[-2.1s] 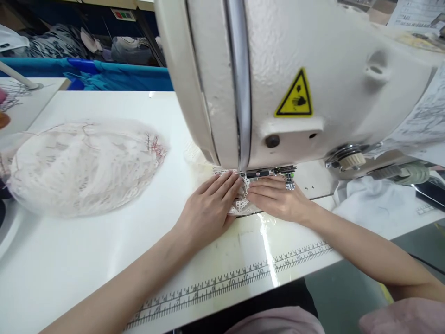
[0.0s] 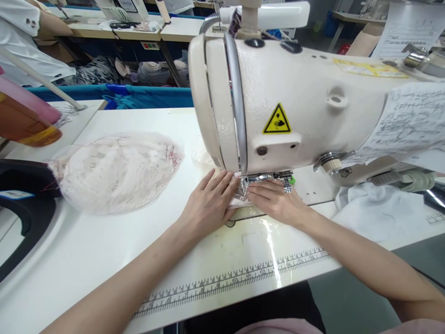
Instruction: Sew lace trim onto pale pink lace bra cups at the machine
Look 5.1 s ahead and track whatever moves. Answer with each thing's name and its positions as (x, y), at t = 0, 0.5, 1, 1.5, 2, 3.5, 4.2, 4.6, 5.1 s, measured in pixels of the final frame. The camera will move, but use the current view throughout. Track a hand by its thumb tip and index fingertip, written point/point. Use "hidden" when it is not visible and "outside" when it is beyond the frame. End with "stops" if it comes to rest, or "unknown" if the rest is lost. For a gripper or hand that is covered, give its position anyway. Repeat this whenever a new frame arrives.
pale pink lace bra cup: (226, 183) (228, 180) (228, 176) (226, 177) (226, 186) (226, 191) (226, 191) (226, 190) (231, 192)
left hand: (237, 202)/(239, 180) (241, 205)/(251, 195) (242, 204)/(248, 189) (239, 203)/(244, 196) (227, 201)/(235, 197) (229, 210)/(245, 191) (234, 210)/(245, 188) (240, 210)/(244, 186) (240, 211)/(246, 188)
right hand: (258, 195)/(249, 198) (261, 192)/(251, 194) (262, 190)/(251, 188) (259, 193)/(249, 193) (257, 197)/(246, 200) (240, 220)/(241, 220) (246, 212)/(242, 216) (254, 207)/(247, 212) (260, 195)/(258, 201)

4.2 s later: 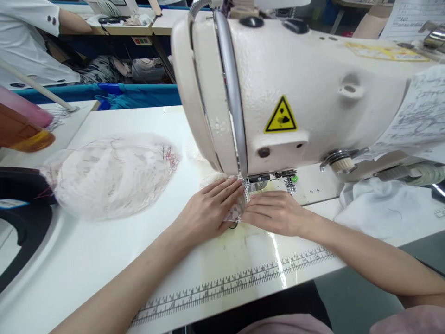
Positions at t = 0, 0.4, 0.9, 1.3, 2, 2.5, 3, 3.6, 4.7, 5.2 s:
pale pink lace bra cup: (226, 192) (226, 191) (231, 193) (228, 189) (219, 183) (219, 183) (222, 182) (220, 180) (216, 176) (213, 174)
left hand: (235, 211)/(245, 188) (241, 211)/(245, 186) (241, 212)/(246, 187) (239, 211)/(252, 195) (238, 201)/(242, 195) (238, 200)/(244, 189) (240, 202)/(247, 186) (238, 199)/(249, 185) (239, 199)/(244, 184) (239, 199)/(244, 181)
right hand: (247, 214)/(244, 218) (256, 207)/(249, 213) (262, 195)/(260, 201) (264, 192)/(259, 196) (254, 199)/(245, 202) (257, 193)/(248, 197) (261, 189)/(250, 191) (260, 184)/(253, 185) (250, 201)/(246, 187) (254, 194)/(250, 182)

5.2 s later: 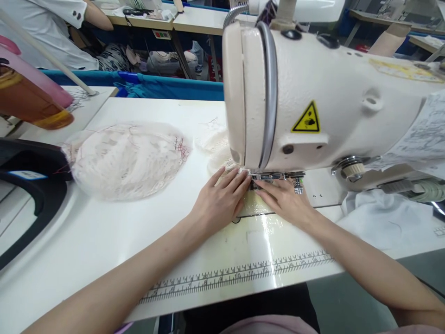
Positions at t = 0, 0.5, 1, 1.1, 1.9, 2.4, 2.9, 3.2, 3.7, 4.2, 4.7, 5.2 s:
pale pink lace bra cup: hidden hidden (129, 163) (129, 161) (235, 230) (245, 221) (246, 221) (249, 219) (247, 216) (246, 215) (245, 214) (246, 208)
stack of pink lace cups: (129, 161) (129, 161) (129, 161) (129, 161) (129, 161) (142, 167) (142, 187) (137, 186) stops
left hand: (245, 195)/(251, 178) (244, 197)/(249, 182) (151, 158)/(157, 163) (148, 158)/(155, 163) (228, 189)/(228, 197) (158, 136)/(144, 133) (167, 153)/(152, 130) (260, 216)/(262, 198) (256, 207)/(259, 187) (255, 205)/(258, 185) (256, 205)/(259, 185) (261, 230)/(263, 223)
right hand: (259, 192)/(256, 181) (268, 187)/(268, 182) (269, 186)/(269, 182) (270, 185)/(268, 182) (271, 182)/(268, 181) (271, 182)/(269, 181) (275, 188)/(260, 185) (275, 190)/(263, 192) (272, 190)/(259, 182) (271, 190)/(259, 181) (272, 189)/(259, 180) (279, 193)/(268, 202)

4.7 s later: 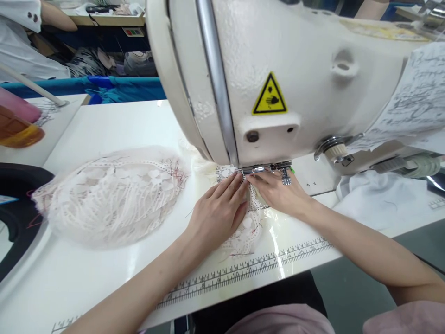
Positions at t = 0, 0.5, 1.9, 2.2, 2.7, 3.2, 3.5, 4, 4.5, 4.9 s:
pale pink lace bra cup: (238, 212) (236, 206) (229, 199) (230, 195) (230, 194) (232, 191) (230, 191) (222, 186) stops
left hand: (248, 202)/(249, 181) (253, 226)/(255, 219) (236, 212)/(245, 212) (237, 216)/(250, 205) (236, 214)/(251, 201) (240, 211)/(253, 195) (238, 211)/(252, 196) (227, 206)/(237, 199) (225, 202)/(236, 192) (232, 201)/(242, 184)
right hand: (263, 183)/(249, 175) (270, 187)/(260, 197) (257, 210)/(253, 211) (257, 208)/(250, 208) (257, 206)/(250, 205) (259, 198)/(253, 196) (260, 196)/(254, 195) (250, 200)/(244, 204) (251, 195)/(241, 200) (252, 192)/(245, 195)

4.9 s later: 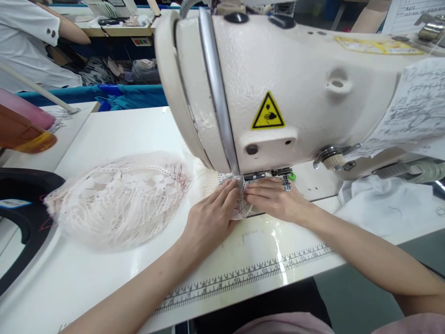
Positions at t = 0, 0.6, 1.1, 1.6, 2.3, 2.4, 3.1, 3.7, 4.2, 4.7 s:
pale pink lace bra cup: (224, 188) (227, 186) (227, 185) (222, 182) (220, 181) (220, 181) (222, 183) (221, 183) (220, 181) (219, 178)
left hand: (234, 205)/(244, 189) (241, 206)/(250, 189) (242, 205)/(252, 189) (235, 204)/(243, 196) (239, 202)/(243, 189) (240, 202)/(244, 186) (244, 202)/(245, 186) (241, 203)/(248, 194) (238, 200)/(242, 189) (233, 200)/(241, 190)
right hand: (254, 197)/(247, 200) (260, 190)/(254, 192) (261, 188)/(253, 186) (252, 198)/(245, 199) (256, 195)/(247, 199) (257, 194)/(249, 198) (265, 186)/(254, 188) (262, 188)/(251, 190) (252, 196)/(246, 199) (254, 195)/(243, 192)

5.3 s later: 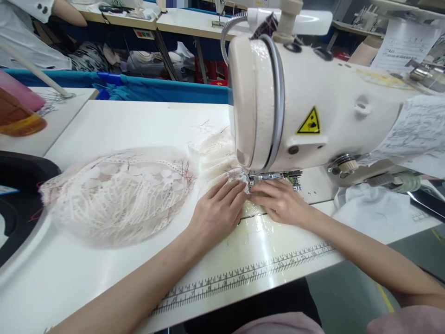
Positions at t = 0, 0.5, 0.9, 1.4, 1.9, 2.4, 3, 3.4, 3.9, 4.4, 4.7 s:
left hand: (242, 202)/(252, 193) (245, 203)/(254, 189) (244, 200)/(252, 187) (244, 199)/(252, 186) (245, 200)/(253, 185) (249, 201)/(254, 186) (247, 200)/(253, 184) (248, 202)/(255, 186) (247, 201)/(253, 184) stops
right hand: (262, 199)/(247, 199) (262, 201)/(249, 202) (261, 201)/(250, 200) (264, 197)/(253, 197) (266, 194)/(256, 195) (272, 191)/(257, 190) (272, 191)/(253, 187) (272, 191)/(257, 187) (268, 191)/(255, 185) stops

